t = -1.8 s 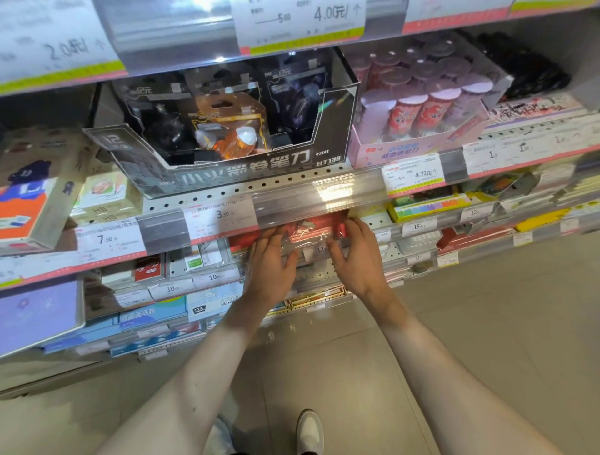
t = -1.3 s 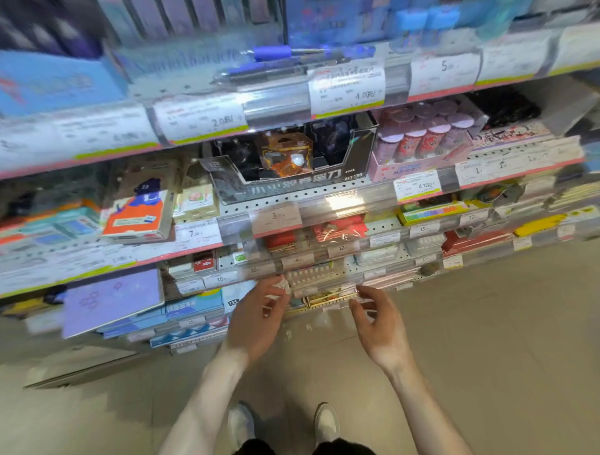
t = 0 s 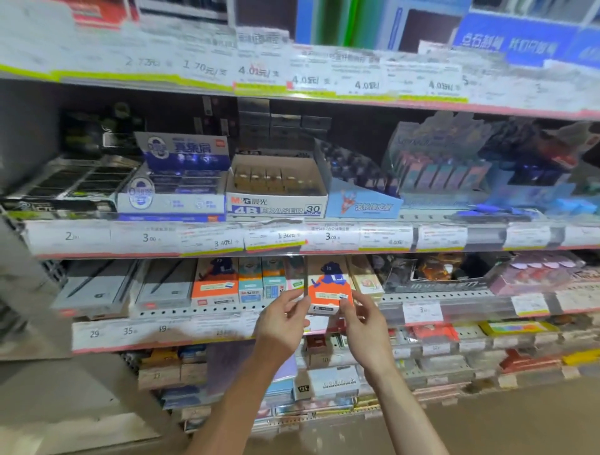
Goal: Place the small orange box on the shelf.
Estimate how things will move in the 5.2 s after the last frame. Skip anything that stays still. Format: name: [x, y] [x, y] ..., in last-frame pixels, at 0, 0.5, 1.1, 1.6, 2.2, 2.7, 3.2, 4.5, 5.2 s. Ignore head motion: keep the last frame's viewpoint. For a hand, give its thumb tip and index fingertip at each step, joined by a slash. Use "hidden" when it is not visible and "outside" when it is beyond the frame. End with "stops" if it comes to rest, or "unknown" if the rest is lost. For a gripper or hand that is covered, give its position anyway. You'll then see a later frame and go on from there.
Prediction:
small orange box: [329, 284] [314, 285] [210, 281] [214, 281] [219, 276] [218, 277] [216, 272] stops
left hand: [310, 297]/[306, 290] [286, 305]/[287, 293] [174, 296]/[191, 286] [203, 302]/[193, 278] [206, 290]/[197, 276] [204, 291]/[198, 276] [162, 290]/[163, 280] [131, 293]/[132, 283] [150, 296]/[144, 278]
right hand: [346, 299]/[346, 291] [328, 301]/[328, 289] [220, 289]/[227, 279] [222, 295]/[232, 272] [230, 290]/[235, 270] [230, 289]/[235, 269] [230, 283]/[238, 268] [175, 286]/[189, 271] [180, 295]/[187, 284]

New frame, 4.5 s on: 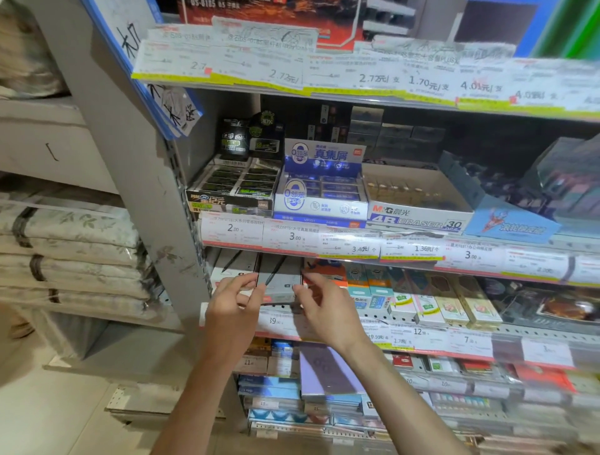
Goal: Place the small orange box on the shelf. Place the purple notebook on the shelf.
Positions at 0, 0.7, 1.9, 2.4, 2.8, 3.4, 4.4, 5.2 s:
purple notebook: [328, 370] [328, 370] [328, 370] [347, 371] [341, 370] [359, 402] outside outside
left hand: [259, 283]/[258, 275] [268, 288]/[262, 271] [299, 369]/[300, 361] [309, 356]/[311, 353] [307, 355]/[305, 352] [330, 383]/[320, 376] outside outside
right hand: [298, 283]/[304, 270] [297, 292]/[299, 282] [435, 375]/[432, 375] [390, 361]/[387, 367] [378, 362]/[382, 366] [392, 398]/[405, 399] outside outside

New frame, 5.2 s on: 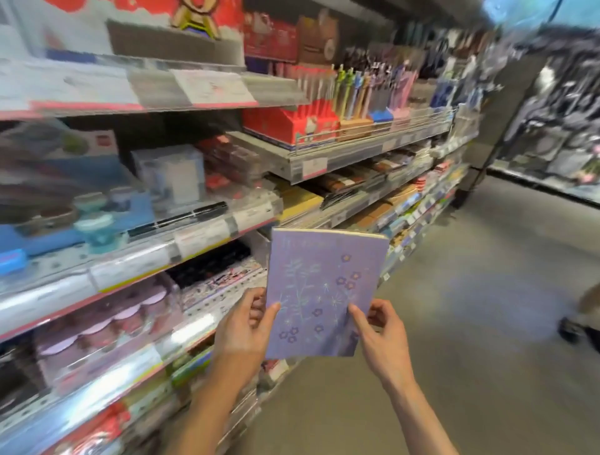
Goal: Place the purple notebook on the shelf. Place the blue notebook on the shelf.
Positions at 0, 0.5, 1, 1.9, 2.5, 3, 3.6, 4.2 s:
purple notebook: [322, 294] [359, 251] [354, 229] [315, 211] [306, 202] [298, 200] stops
left hand: [278, 306]/[273, 298] [330, 256]/[325, 249] [339, 231]/[332, 223] [322, 237]/[307, 218] [305, 225]/[294, 208] [306, 227]/[291, 202] [309, 232]/[297, 208] [306, 268]/[303, 265]
right hand: [351, 309]/[357, 308] [381, 259]/[385, 262] [377, 227]/[380, 231] [341, 208]/[335, 209] [334, 203]/[330, 194] [322, 206]/[318, 199] [336, 206]/[330, 197] [353, 242]/[351, 244]

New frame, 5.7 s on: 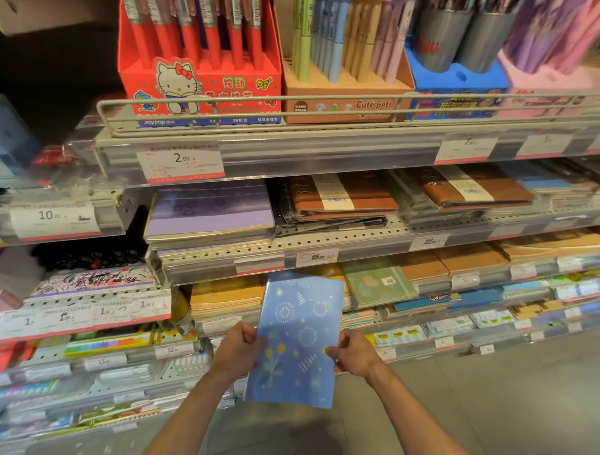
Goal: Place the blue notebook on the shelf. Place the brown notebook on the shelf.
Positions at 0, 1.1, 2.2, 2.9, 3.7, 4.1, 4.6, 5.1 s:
blue notebook: [297, 340] [301, 276] [222, 237] [213, 215] [209, 206] stops
left hand: [267, 338]/[254, 343] [252, 283]/[238, 290] [166, 262]/[158, 243] [187, 258]/[189, 240] [183, 254]/[179, 216] [188, 257]/[181, 214] [194, 264]/[194, 238] [351, 305]/[351, 300]
right hand: [330, 355]/[343, 350] [346, 291]/[347, 289] [287, 244]/[291, 220] [253, 236]/[266, 206] [250, 222]/[259, 197] [244, 223]/[262, 194] [293, 274]/[297, 252] [417, 283]/[411, 281]

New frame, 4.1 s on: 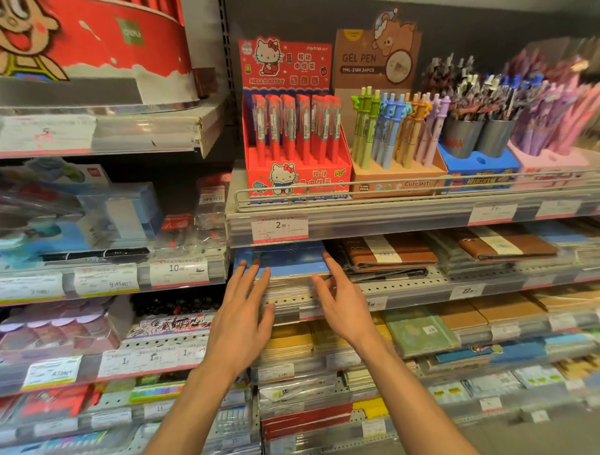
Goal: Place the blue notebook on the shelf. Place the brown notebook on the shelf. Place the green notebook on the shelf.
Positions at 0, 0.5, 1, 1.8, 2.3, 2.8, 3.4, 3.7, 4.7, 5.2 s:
brown notebook with paper band: [503, 242] [503, 242] [503, 242] [504, 242] [477, 245] [405, 252] [406, 250] [399, 247] stops
left hand: [270, 302]/[266, 267] [280, 308]/[278, 286] [404, 350]/[403, 345] [484, 248]/[456, 239] [444, 253]/[427, 239] [372, 264]/[358, 250] [386, 263]/[360, 240] [383, 258]/[356, 238] [399, 340]/[402, 334] [417, 351]/[402, 339]
right hand: [316, 274]/[326, 249] [355, 318]/[356, 299] [461, 331]/[454, 329] [548, 248]/[552, 244] [516, 254]/[523, 248] [444, 258]/[449, 252] [438, 264]/[444, 246] [432, 257]/[436, 240] [453, 330]/[451, 329] [452, 361]/[452, 346]

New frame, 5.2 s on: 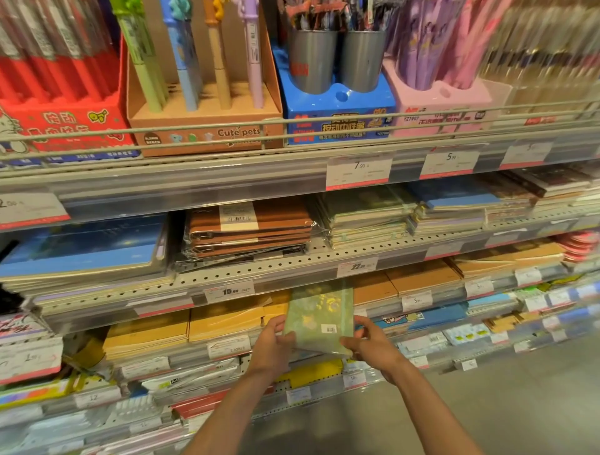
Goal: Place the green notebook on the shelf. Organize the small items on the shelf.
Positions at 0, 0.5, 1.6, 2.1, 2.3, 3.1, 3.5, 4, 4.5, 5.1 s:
green notebook: [321, 317] [325, 338] [410, 298] [404, 247] [396, 235] [384, 213] [374, 203] [371, 200] stops
left hand: [299, 336]/[292, 322] [304, 336]/[296, 319] [368, 298]/[359, 296] [371, 268]/[350, 237] [371, 267]/[337, 224] [348, 257]/[344, 231] [345, 252]/[351, 210] [349, 249]/[351, 202] [303, 280]/[300, 244] [56, 413]/[59, 383]
right hand: [342, 343]/[347, 325] [345, 345]/[349, 340] [434, 301]/[431, 290] [430, 235]/[423, 237] [425, 218]/[426, 215] [416, 241]/[426, 212] [405, 216]/[414, 192] [392, 206]/[405, 189] [382, 267]/[396, 244] [220, 406]/[243, 375]

